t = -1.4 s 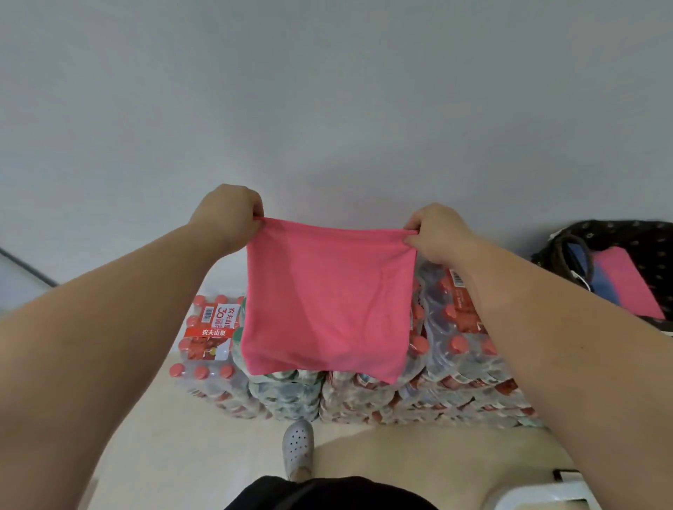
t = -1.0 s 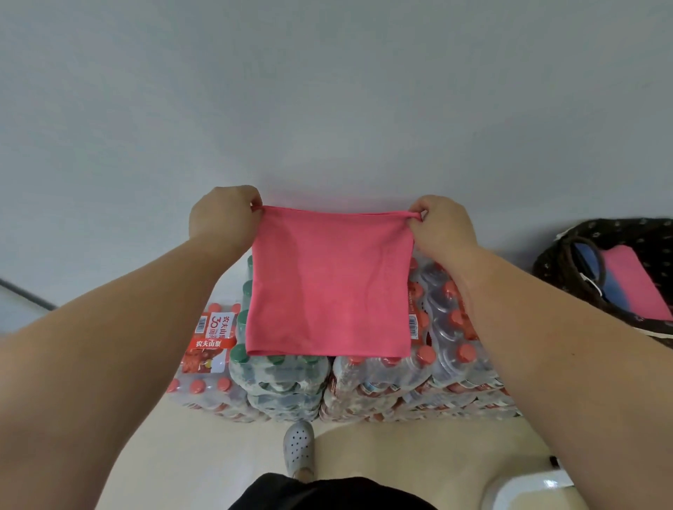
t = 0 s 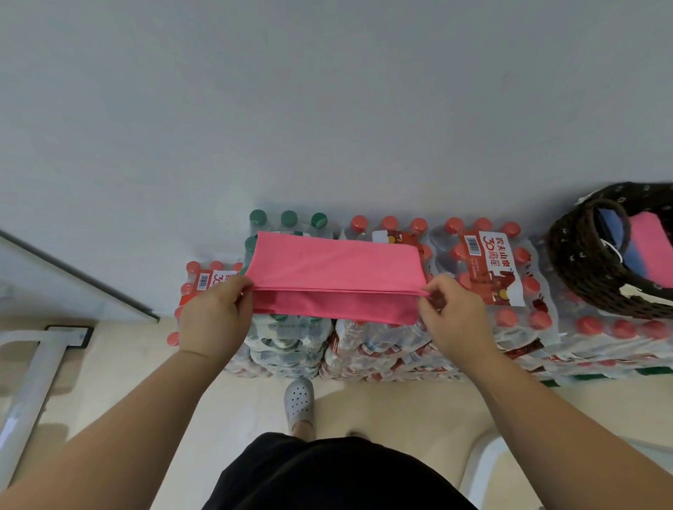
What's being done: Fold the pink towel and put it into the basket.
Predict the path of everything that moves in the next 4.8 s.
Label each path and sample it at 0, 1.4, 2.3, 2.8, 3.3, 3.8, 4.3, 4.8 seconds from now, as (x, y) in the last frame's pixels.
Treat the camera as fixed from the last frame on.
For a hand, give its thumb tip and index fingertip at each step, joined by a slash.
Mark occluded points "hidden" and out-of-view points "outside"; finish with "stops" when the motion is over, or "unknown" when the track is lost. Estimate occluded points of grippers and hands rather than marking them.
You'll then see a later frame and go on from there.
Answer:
pink towel: (336, 277) (324, 279) (326, 279) (385, 272) (382, 277) (380, 279) (387, 277) (379, 281)
left hand: (244, 291)/(247, 290) (296, 268)/(283, 238) (265, 263)/(258, 253) (364, 251)/(357, 241) (412, 259)/(404, 256) (420, 284)/(395, 244) (433, 291)/(402, 240) (379, 291)/(341, 287)
right hand: (418, 300)/(423, 302) (303, 287)/(331, 247) (343, 284)/(373, 248) (410, 275)/(407, 262) (428, 277)/(420, 268) (417, 276)/(408, 263) (415, 272)/(402, 238) (389, 294)/(371, 253)

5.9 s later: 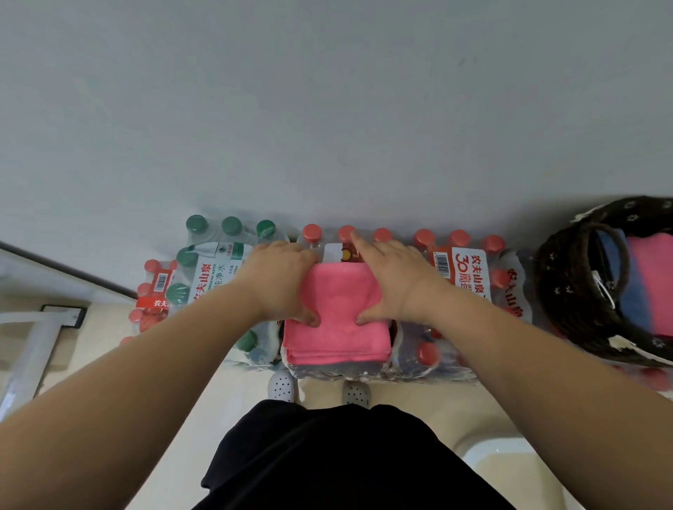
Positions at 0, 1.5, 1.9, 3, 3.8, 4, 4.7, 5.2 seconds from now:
pink towel: (338, 311) (330, 289) (333, 285) (352, 296) (644, 268) outside outside outside
left hand: (319, 326)/(314, 270) (333, 341)/(322, 277) (338, 288)/(332, 244) (342, 307)/(341, 280) outside outside outside outside
right hand: (356, 324)/(352, 229) (312, 305)/(340, 241) (320, 304)/(341, 251) (346, 308)/(361, 283) outside outside outside outside

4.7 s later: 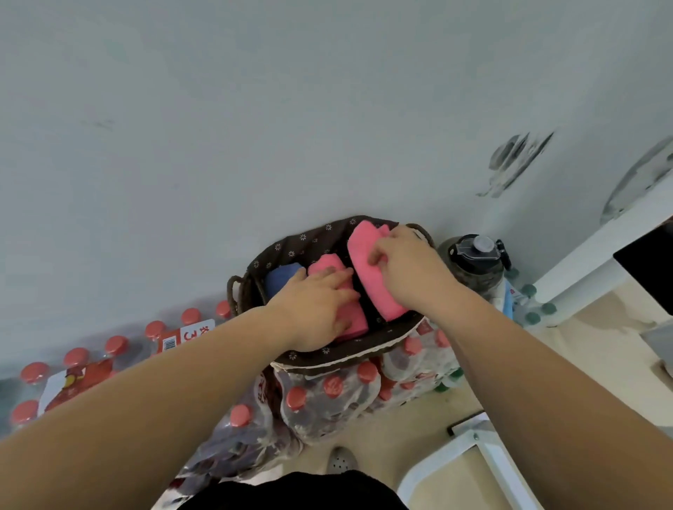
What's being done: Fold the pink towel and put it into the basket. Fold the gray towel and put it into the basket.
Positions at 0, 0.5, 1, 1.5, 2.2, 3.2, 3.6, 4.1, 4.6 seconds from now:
pink towel: (374, 270) (364, 282) (373, 278) (379, 280) (374, 282) stops
left hand: (348, 319)/(360, 288) (347, 303)/(354, 274) (364, 305)/(366, 270) (368, 310)/(379, 268) (323, 289)/(330, 239) outside outside outside outside
right hand: (385, 261)/(366, 265) (378, 282)/(369, 272) (354, 320)/(366, 298) (345, 333)/(370, 297) (341, 295)/(362, 253) outside outside outside outside

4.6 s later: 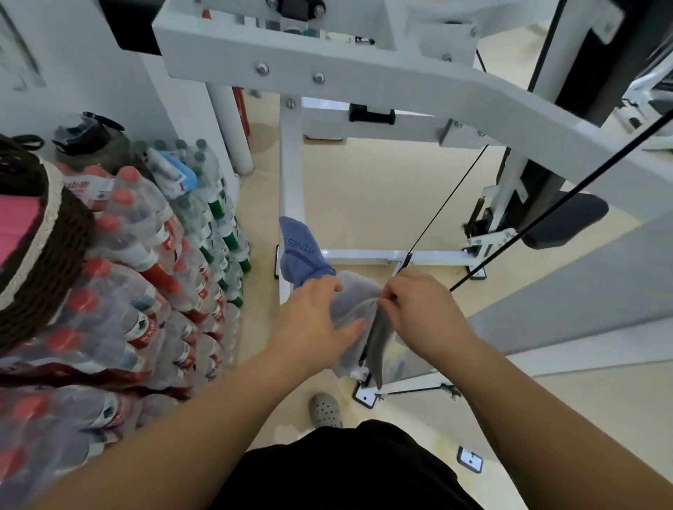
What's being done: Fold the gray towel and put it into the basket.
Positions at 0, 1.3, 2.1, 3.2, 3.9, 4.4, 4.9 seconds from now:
gray towel: (361, 321) (152, 435) outside outside outside outside outside
left hand: (370, 317)/(344, 291) (45, 487)/(44, 501) outside outside outside outside outside
right hand: (381, 295)/(386, 301) (118, 426)/(120, 423) outside outside outside outside outside

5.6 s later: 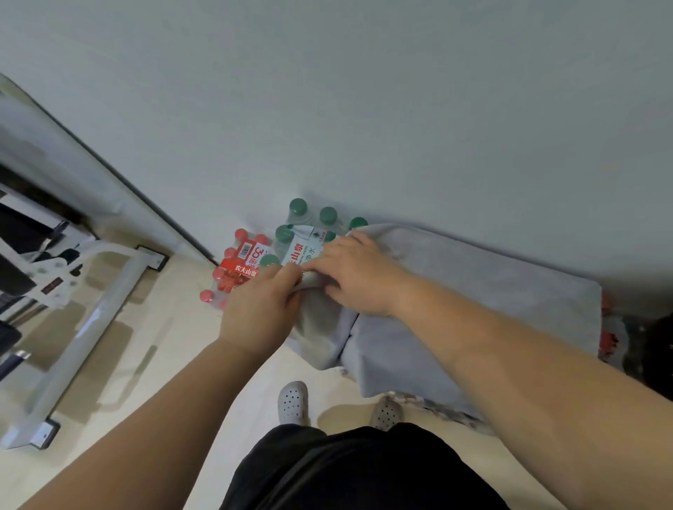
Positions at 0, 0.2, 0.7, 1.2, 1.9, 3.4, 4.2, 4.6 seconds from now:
gray towel: (436, 310) (444, 313) (444, 310) (432, 305) (363, 293) (358, 300) (446, 322) (464, 323)
left hand: (300, 286)/(288, 292) (293, 318)/(285, 310) (301, 315)/(316, 299) (289, 283)/(287, 293) (236, 290)/(237, 293) (276, 329)/(286, 311) (421, 380)/(433, 367) (486, 398)/(504, 386)
right hand: (326, 285)/(306, 268) (358, 305)/(356, 302) (316, 297)/(289, 280) (330, 206)/(323, 202) (244, 229)/(257, 222) (365, 179)/(365, 207) (459, 269)/(464, 247) (521, 275)/(522, 247)

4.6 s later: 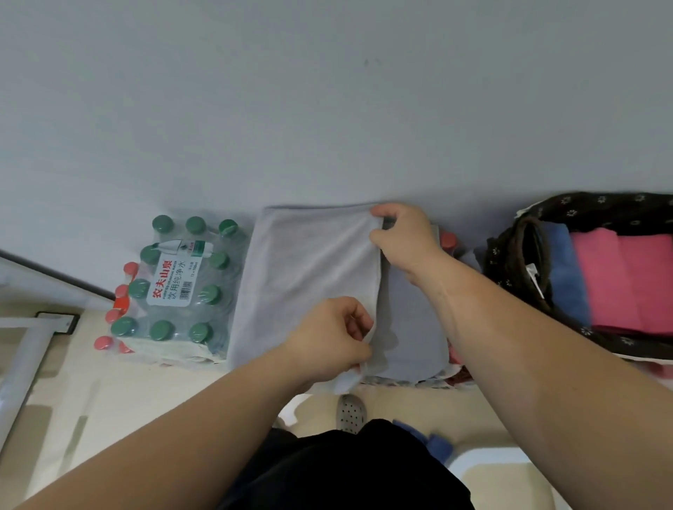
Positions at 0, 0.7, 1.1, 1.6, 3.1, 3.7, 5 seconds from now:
gray towel: (331, 291) (358, 299) (362, 301) (360, 303) (208, 402) (145, 428) (227, 314)
left hand: (354, 353)/(367, 337) (428, 363)/(440, 343) (381, 297)/(386, 288) (302, 228)/(305, 215) (86, 321)/(41, 327) (39, 314)/(39, 322) (149, 247)/(155, 244)
right hand: (375, 235)/(374, 210) (430, 234)/(429, 213) (426, 248)/(434, 227) (428, 232)/(438, 237) (360, 357)/(372, 339) (275, 367)/(266, 364) (322, 260)/(316, 256)

